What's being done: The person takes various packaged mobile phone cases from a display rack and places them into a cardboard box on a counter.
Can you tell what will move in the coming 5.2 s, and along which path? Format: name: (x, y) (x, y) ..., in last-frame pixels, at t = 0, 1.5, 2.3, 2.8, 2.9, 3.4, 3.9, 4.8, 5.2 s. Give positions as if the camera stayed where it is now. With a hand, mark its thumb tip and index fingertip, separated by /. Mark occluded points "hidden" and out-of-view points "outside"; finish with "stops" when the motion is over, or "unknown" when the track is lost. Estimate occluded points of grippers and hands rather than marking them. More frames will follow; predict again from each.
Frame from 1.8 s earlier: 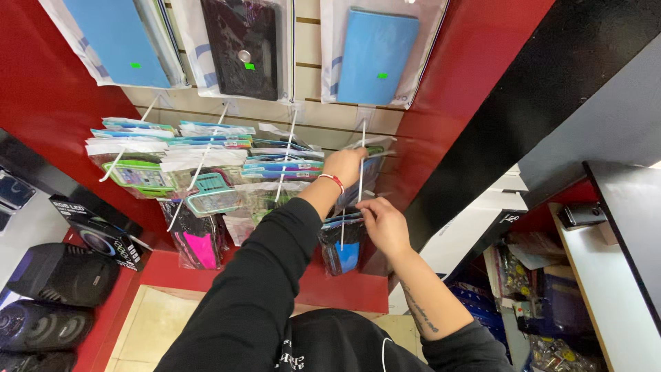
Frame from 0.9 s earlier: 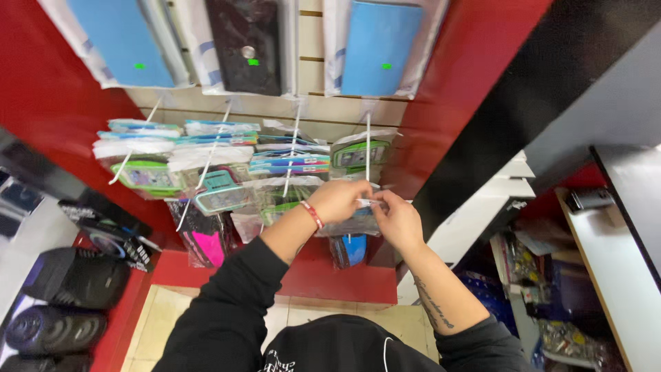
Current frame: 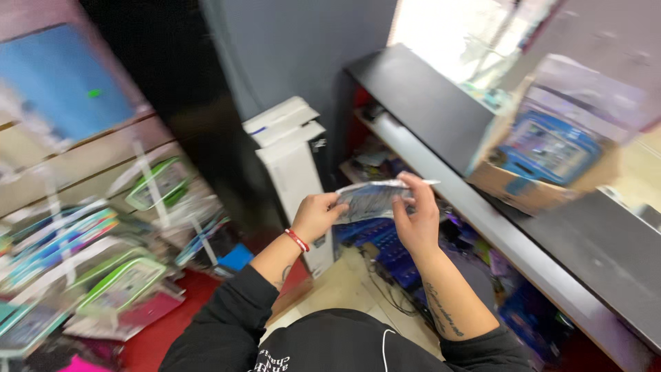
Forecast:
packaged blue armband phone case: (370, 203) (559, 139) (546, 137) (546, 135) (545, 136) (551, 136) stops
left hand: (347, 207)/(336, 212) (530, 147)/(543, 116) (524, 160)/(531, 140) (532, 155)/(535, 140) (533, 155)/(536, 142) (528, 161)/(539, 159) (432, 177)/(441, 172) (155, 239)/(156, 229) (149, 186)/(141, 169)
right hand: (397, 197)/(400, 178) (514, 168)/(524, 170) (513, 166)/(511, 169) (529, 154)/(522, 170) (526, 159)/(526, 168) (523, 175)/(526, 172) (434, 190)/(431, 184) (175, 226)/(164, 211) (177, 213)/(171, 207)

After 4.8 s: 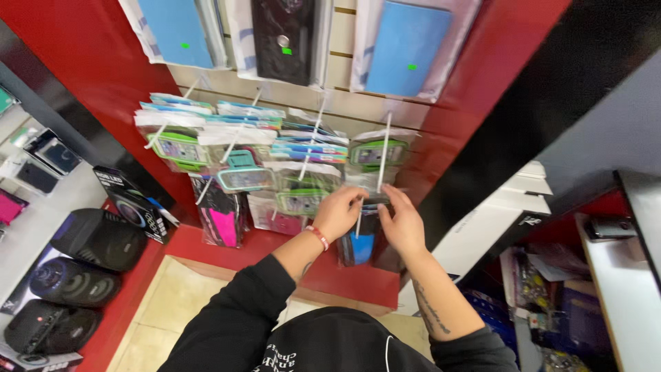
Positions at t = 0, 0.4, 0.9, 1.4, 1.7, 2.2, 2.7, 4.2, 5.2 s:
packaged green armband phone case: (378, 153) (378, 153) (393, 151) (376, 182) (371, 199) (365, 218) (401, 255) outside outside
left hand: (359, 203)/(366, 197) (379, 160)/(385, 145) (391, 148)/(396, 141) (379, 161)/(384, 160) (377, 180)/(383, 179) (374, 199)/(382, 194) (427, 235)/(439, 233) outside outside
right hand: (381, 206)/(382, 188) (381, 194)/(379, 186) (379, 196)/(377, 187) (381, 198)/(378, 186) (382, 202)/(377, 186) (378, 214)/(381, 200) (397, 250)/(383, 256) outside outside

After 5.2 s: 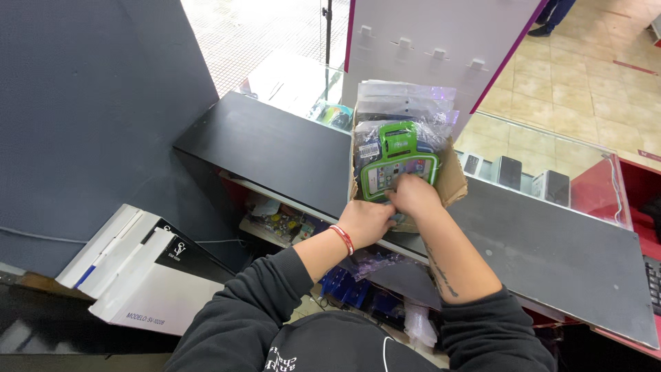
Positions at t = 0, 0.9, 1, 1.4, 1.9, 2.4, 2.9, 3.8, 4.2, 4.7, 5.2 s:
packaged green armband phone case: (396, 167) (388, 165) (387, 172) (388, 172) (394, 146) stops
packaged green armband phone case: outside outside outside outside outside outside outside outside outside outside (300, 315)
left hand: (390, 224)/(386, 218) (389, 219)/(385, 210) (389, 220)/(388, 208) (385, 216)/(393, 202) (301, 292)/(306, 285) outside outside outside outside outside (248, 315)/(255, 318)
right hand: (388, 197)/(398, 197) (387, 187)/(389, 190) (389, 190)/(391, 189) (395, 218)/(391, 194) (318, 287)/(306, 279) outside outside outside outside outside (338, 302)/(365, 265)

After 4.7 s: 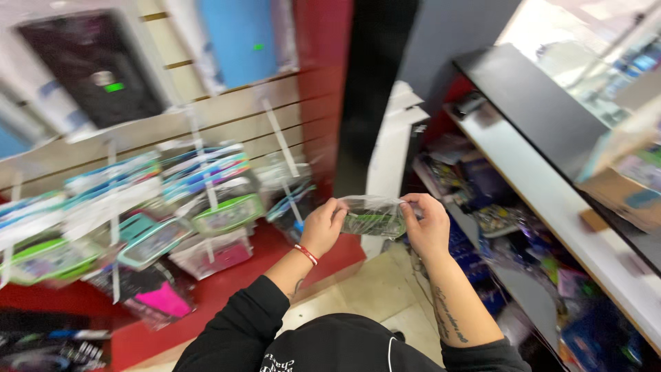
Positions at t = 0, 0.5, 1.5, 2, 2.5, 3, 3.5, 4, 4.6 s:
packaged green armband phone case: (372, 219) (513, 215) outside (651, 180) (643, 176) (659, 169) outside outside outside
left hand: (346, 211)/(346, 210) (485, 187)/(486, 193) outside (648, 189)/(642, 188) (628, 190)/(620, 183) (652, 180)/(647, 163) (656, 180)/outside (640, 183)/(653, 181) (473, 203)/(467, 213)
right hand: (403, 204)/(403, 202) (556, 225)/(606, 212) (639, 206)/(652, 187) (635, 197)/(633, 210) (649, 191)/(631, 199) (653, 182)/(650, 185) (654, 183)/outside (649, 197)/(648, 190) (485, 210)/(477, 208)

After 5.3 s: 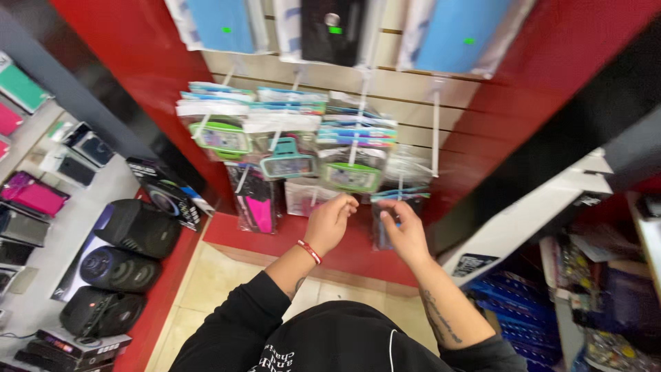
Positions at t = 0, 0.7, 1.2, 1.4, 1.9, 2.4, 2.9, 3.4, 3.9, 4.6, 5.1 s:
packaged green armband phone case: (350, 176) (354, 175) (350, 198) (349, 198) (400, 227) (532, 297) outside outside outside outside outside
left hand: (347, 207)/(356, 206) (334, 159)/(334, 158) (326, 166)/(325, 162) (322, 171)/(324, 168) (382, 190)/(376, 167) (508, 278)/(513, 262) outside outside outside outside outside
right hand: (383, 213)/(380, 203) (375, 167)/(379, 159) (380, 178)/(376, 174) (378, 185)/(373, 181) (444, 205)/(441, 199) (613, 306)/(613, 299) outside outside outside outside outside

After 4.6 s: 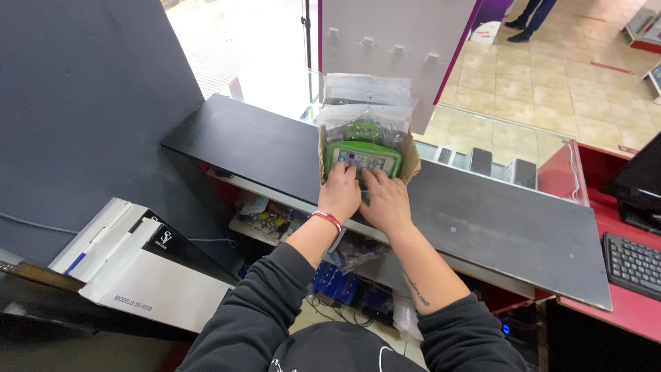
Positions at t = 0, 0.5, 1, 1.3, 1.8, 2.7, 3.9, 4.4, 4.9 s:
left hand: (355, 184)/(355, 171) (351, 180)/(348, 168) (351, 188)/(354, 181) (337, 214)/(342, 207) (230, 340)/(235, 334) outside outside outside outside
right hand: (359, 197)/(364, 172) (358, 197)/(364, 173) (363, 196)/(362, 177) (355, 221)/(351, 204) (254, 326)/(243, 328) outside outside outside outside

